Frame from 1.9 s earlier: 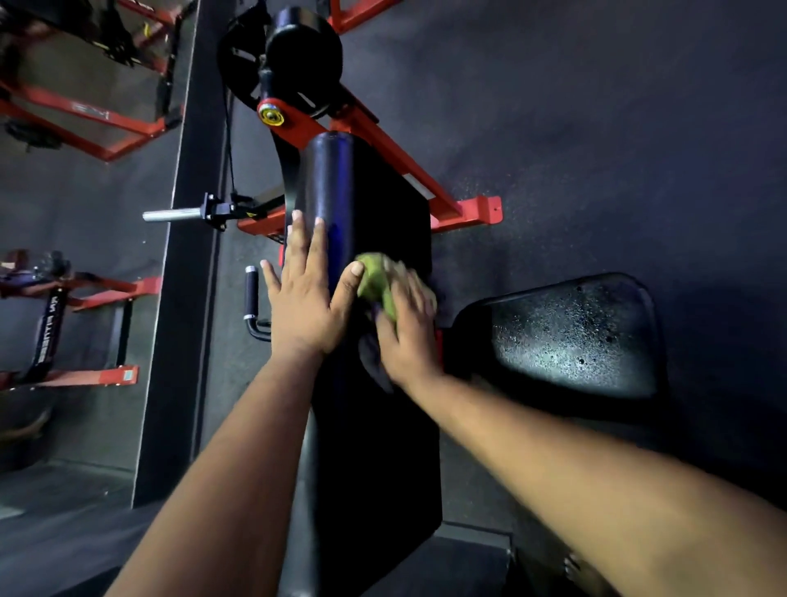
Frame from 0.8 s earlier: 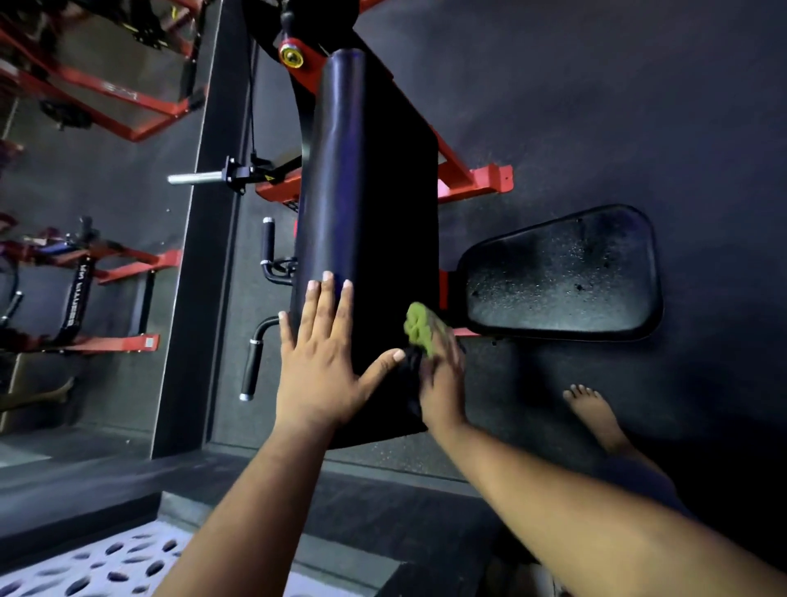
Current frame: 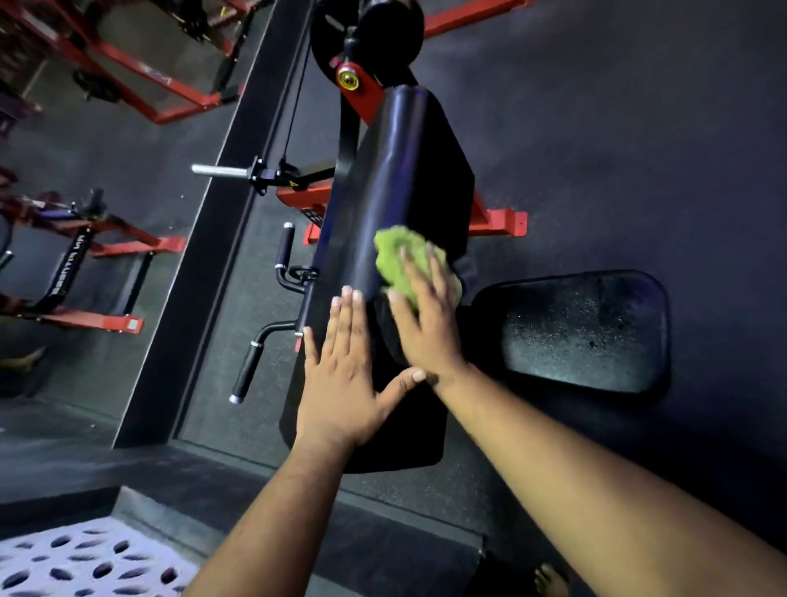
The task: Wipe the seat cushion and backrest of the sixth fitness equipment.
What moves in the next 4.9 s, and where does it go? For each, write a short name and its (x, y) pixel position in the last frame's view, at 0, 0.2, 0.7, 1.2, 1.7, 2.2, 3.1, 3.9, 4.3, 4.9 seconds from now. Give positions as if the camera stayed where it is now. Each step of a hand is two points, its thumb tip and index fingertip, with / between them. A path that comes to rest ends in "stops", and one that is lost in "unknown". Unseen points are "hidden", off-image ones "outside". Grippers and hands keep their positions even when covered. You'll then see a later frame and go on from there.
green and dark gray towel: (413, 271) (385, 294) (383, 164) (329, 357) (323, 466) (502, 502) (724, 364) (597, 300) (595, 299) (564, 302)
left hand: (419, 369)/(353, 295) (391, 352)/(318, 294) (387, 336)/(307, 296) (293, 424)/(259, 397) (299, 527)/(335, 469) (480, 502)/(473, 483) (692, 353)/(662, 356) (584, 339)/(544, 353) (588, 344)/(545, 353) (591, 345)/(546, 354)
right hand: (389, 291)/(400, 256) (363, 332)/(348, 297) (350, 191)/(361, 181) (323, 426)/(302, 396) (322, 527)/(303, 487) (519, 523)/(474, 384) (700, 325)/(712, 297) (604, 319)/(565, 295) (613, 311)/(571, 297) (570, 309)/(531, 297)

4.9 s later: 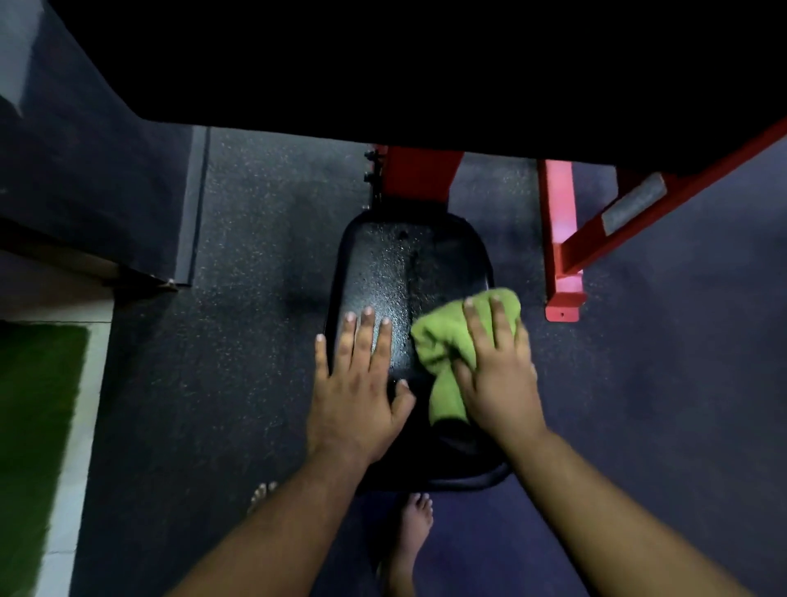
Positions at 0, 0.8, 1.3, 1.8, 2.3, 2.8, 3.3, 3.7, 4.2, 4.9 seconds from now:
green and dark gray towel: (465, 348) (382, 259) (438, 269) (446, 264) (451, 276) (447, 282) (405, 253) (385, 269) (363, 294) (366, 397)
left hand: (398, 386)/(380, 323) (396, 388)/(377, 331) (399, 385)/(375, 323) (394, 386)/(373, 321) (395, 386)/(371, 320) (388, 381)/(365, 319) (387, 377)/(347, 316) (385, 376)/(335, 320) (419, 400)/(345, 398) (398, 524)/(316, 512)
right hand: (453, 357)/(469, 299) (369, 274)/(342, 227) (421, 277)/(423, 225) (434, 259)/(448, 216) (440, 280)/(453, 231) (425, 285)/(439, 236) (374, 256)/(369, 209) (360, 295)/(323, 252) (347, 320)/(306, 283) (372, 414)/(318, 386)

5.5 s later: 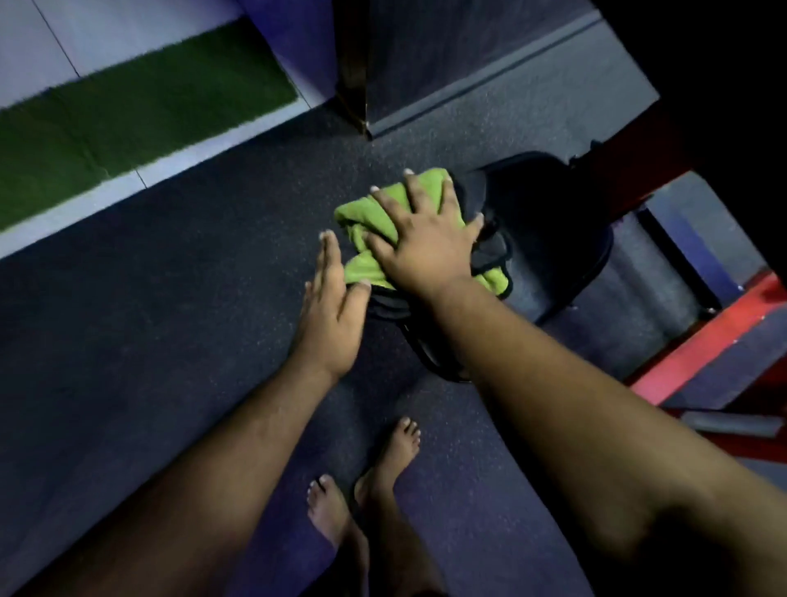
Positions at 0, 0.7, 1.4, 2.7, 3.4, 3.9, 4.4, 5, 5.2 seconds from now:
green and dark gray towel: (416, 238) (498, 313) (527, 179) (546, 212) (458, 217) (496, 322) (501, 299) (567, 244) (557, 220)
left hand: (363, 281)/(327, 236) (464, 277)/(441, 218) (472, 267)/(449, 207) (465, 269)/(446, 208) (413, 227)/(383, 181) (450, 278)/(437, 230) (480, 245)/(477, 187) (485, 268)/(474, 207) (487, 265)/(475, 202)
right hand: (369, 234)/(380, 186) (475, 320)/(496, 276) (515, 173)/(533, 137) (531, 212)/(537, 165) (424, 221)/(435, 178) (498, 352)/(488, 293) (488, 329)/(497, 272) (557, 255)/(572, 209) (549, 215)/(557, 174)

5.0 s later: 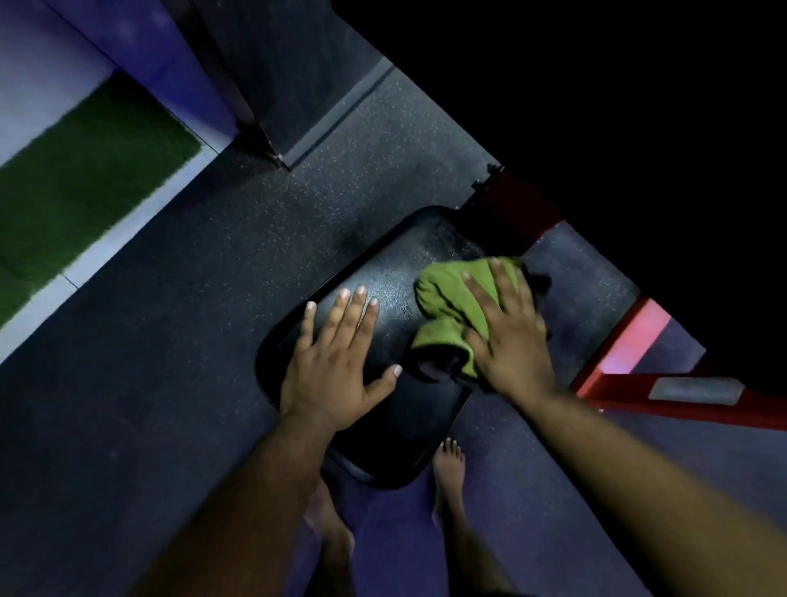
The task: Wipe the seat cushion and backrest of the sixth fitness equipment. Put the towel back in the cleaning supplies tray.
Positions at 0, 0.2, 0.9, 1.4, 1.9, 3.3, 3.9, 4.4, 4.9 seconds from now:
green and dark gray towel: (469, 315) (455, 290) (379, 446) outside hidden hidden hidden hidden hidden
left hand: (391, 364)/(367, 300) (391, 363)/(365, 297) (345, 513)/(322, 423) outside unknown
right hand: (461, 330)/(467, 276) (444, 290)/(445, 238) (372, 474)/(376, 411) outside unknown

